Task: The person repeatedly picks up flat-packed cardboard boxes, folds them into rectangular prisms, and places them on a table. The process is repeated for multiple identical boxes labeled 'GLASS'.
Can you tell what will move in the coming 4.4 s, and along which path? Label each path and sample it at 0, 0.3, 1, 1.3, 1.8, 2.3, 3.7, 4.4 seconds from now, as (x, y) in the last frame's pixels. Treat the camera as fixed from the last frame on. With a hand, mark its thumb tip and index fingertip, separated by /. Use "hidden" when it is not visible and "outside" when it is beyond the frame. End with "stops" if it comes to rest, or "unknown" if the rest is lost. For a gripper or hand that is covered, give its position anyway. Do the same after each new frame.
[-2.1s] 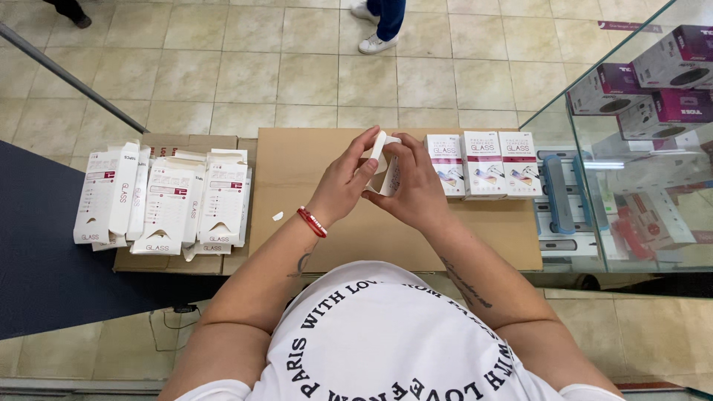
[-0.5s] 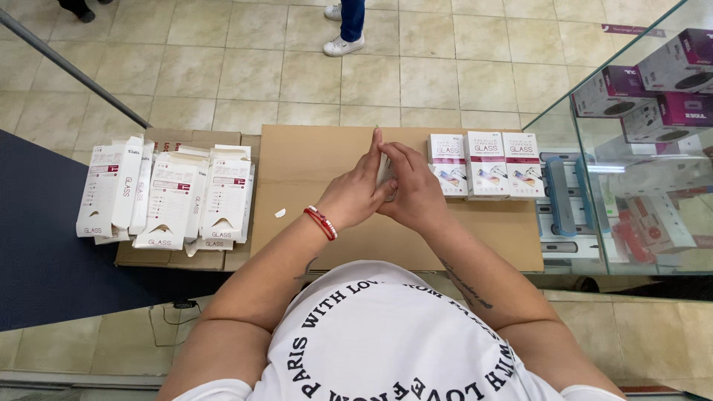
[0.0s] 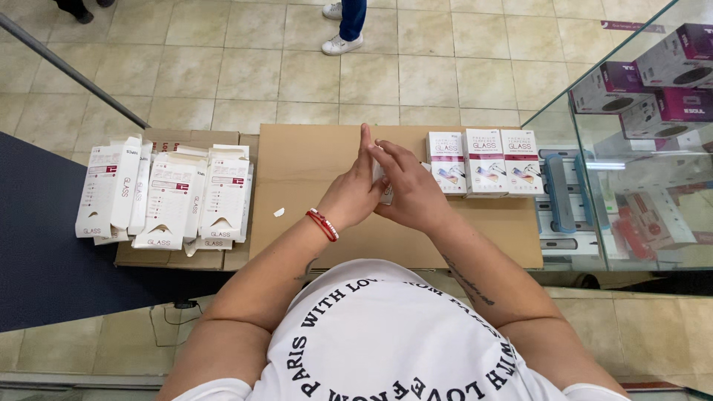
white GLASS cardboard box: (382, 169) (381, 171) (390, 151) (396, 154) (391, 155) (386, 155) (375, 162) (398, 146)
left hand: (385, 179)/(367, 129) (387, 187)/(369, 131) (363, 145)/(363, 122) (370, 148)/(373, 124) (363, 151)/(365, 132) (359, 140)/(355, 122) (344, 137)/(340, 133) (394, 176)/(376, 150)
right hand: (377, 197)/(369, 146) (384, 193)/(372, 146) (385, 197)/(400, 134) (390, 199)/(405, 139) (386, 200)/(398, 141) (384, 200)/(396, 143) (388, 201)/(377, 145) (385, 188)/(414, 136)

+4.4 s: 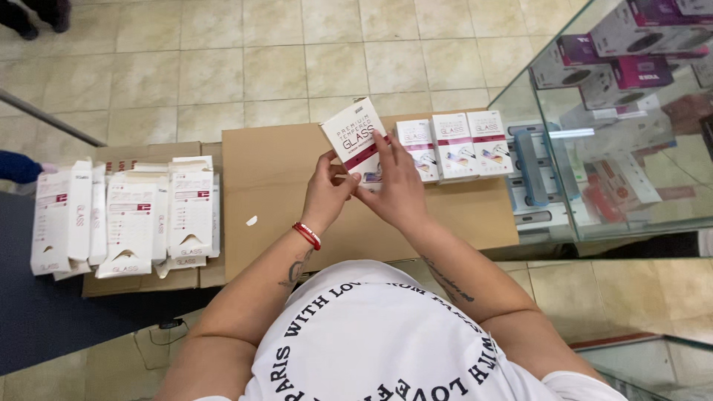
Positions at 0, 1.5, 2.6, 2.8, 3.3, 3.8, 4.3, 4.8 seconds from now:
white GLASS cardboard box: (360, 143) (420, 146) stops
white GLASS cardboard box: (191, 212) (191, 212) (208, 206) (203, 205) (211, 200) (245, 183) (304, 180) (320, 181)
left hand: (360, 173)/(340, 148) (379, 154)/(376, 156) (222, 247)/(214, 230) (223, 252)/(218, 234) (195, 239)/(188, 222) (236, 202)/(207, 166) (283, 182)/(269, 140) (298, 177)/(300, 142)
right hand: (353, 187)/(375, 131) (448, 179)/(453, 158) (237, 218)/(243, 208) (232, 212)/(241, 208) (245, 200)/(249, 198) (281, 181)/(284, 167) (336, 179)/(345, 134) (350, 168)/(345, 155)

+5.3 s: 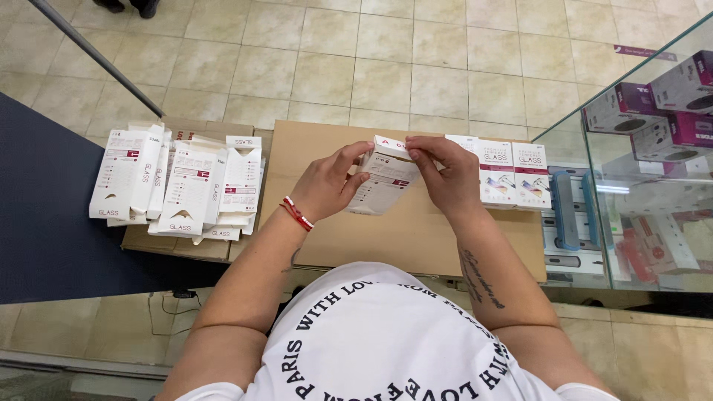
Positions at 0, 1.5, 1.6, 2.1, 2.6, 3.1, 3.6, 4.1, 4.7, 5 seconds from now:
white GLASS cardboard box: (382, 177) (369, 170) (369, 171) (368, 152) (353, 150) (378, 174) (380, 172) (402, 165) (401, 180) (402, 180)
left hand: (367, 173)/(371, 148) (355, 168)/(363, 136) (354, 170)/(367, 141) (347, 161)/(350, 136) (313, 165)/(289, 143) (361, 185)/(372, 174) (363, 173)/(364, 158) (376, 156)/(377, 141) (388, 183)/(384, 135) (386, 174)/(383, 144)
right hand: (409, 150)/(404, 144) (391, 155)/(389, 146) (392, 157)/(388, 150) (391, 164)/(394, 137) (389, 176)/(398, 155) (383, 187)/(384, 162) (405, 180)/(416, 159) (398, 191)/(404, 173) (375, 213)/(382, 163) (378, 210)/(379, 169)

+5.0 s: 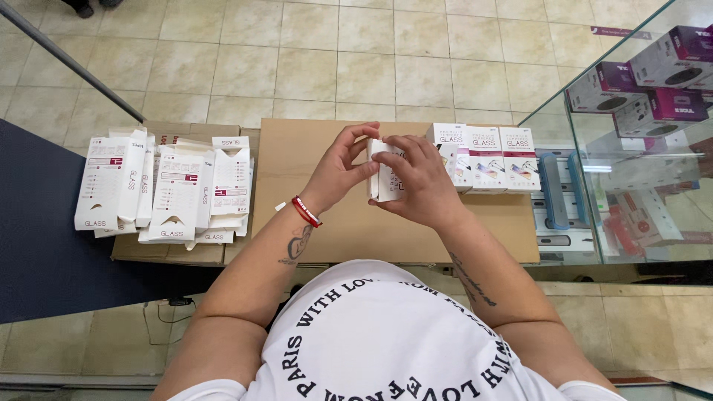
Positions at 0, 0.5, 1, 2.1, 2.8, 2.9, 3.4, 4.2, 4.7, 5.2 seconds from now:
white GLASS cardboard box: (397, 169) (396, 168) (396, 167) (433, 166) (495, 168) (517, 167) (533, 156) (526, 153) stops
left hand: (379, 165)/(375, 135) (377, 165)/(377, 133) (382, 169)/(375, 130) (407, 177)/(399, 162) (461, 149)/(458, 137) (472, 164)/(463, 140) (458, 201)/(455, 188) (458, 197)/(457, 185) (422, 198)/(417, 199) (284, 222)/(283, 218)
right hand: (373, 202)/(372, 160) (373, 198)/(375, 158) (371, 195)/(372, 152) (399, 181)/(409, 142) (488, 214)/(511, 178) (501, 208)/(526, 181) (508, 180)/(542, 167) (503, 187)/(520, 164) (466, 172)/(470, 149) (319, 179)/(317, 182)

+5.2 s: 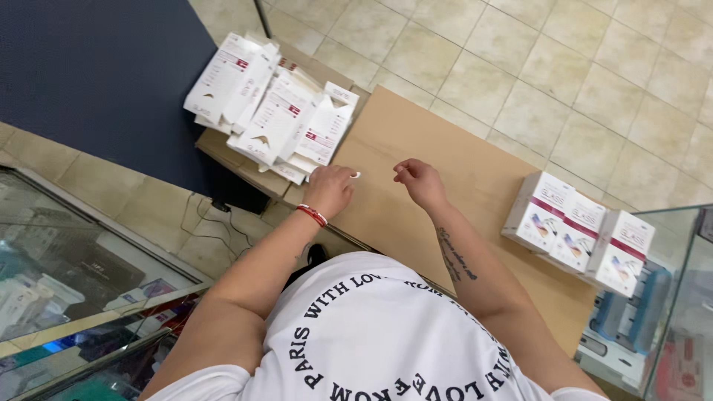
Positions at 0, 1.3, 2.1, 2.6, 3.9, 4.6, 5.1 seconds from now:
white GLASS cardboard box: (324, 126) (351, 119) (459, 162) (487, 179) (503, 184) (510, 184) (510, 186)
left hand: (352, 189)/(352, 185) (319, 141)/(319, 124) (413, 180)/(426, 150) (475, 155)/(480, 149) (477, 177)/(489, 141) (471, 174)/(486, 141) (466, 180)/(478, 157)
right hand: (403, 167)/(399, 168) (360, 152)/(366, 146) (475, 174)/(522, 137) (493, 199)/(521, 170) (459, 202)/(482, 164) (459, 197)/(477, 171) (458, 195)/(479, 164)

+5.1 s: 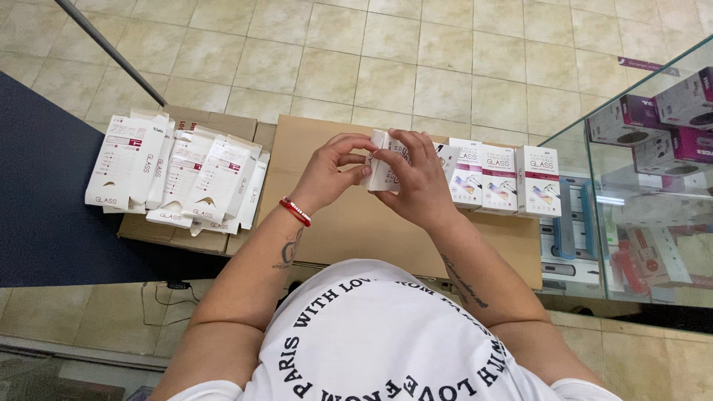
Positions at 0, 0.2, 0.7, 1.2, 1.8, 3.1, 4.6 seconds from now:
white GLASS cardboard box: (408, 164) (412, 165) (396, 114) (396, 137) (373, 145) (385, 159) (382, 177)
left hand: (372, 172)/(374, 148) (368, 170)/(371, 151) (347, 152)/(342, 127) (351, 164)/(347, 137) (348, 132)/(357, 112) (354, 135)/(350, 118) (363, 177)/(373, 141)
right hand: (371, 188)/(372, 155) (371, 188)/(368, 158) (378, 177)/(379, 141) (403, 158)/(431, 127) (385, 173)/(374, 159) (371, 185)/(372, 146) (373, 209)/(370, 166)

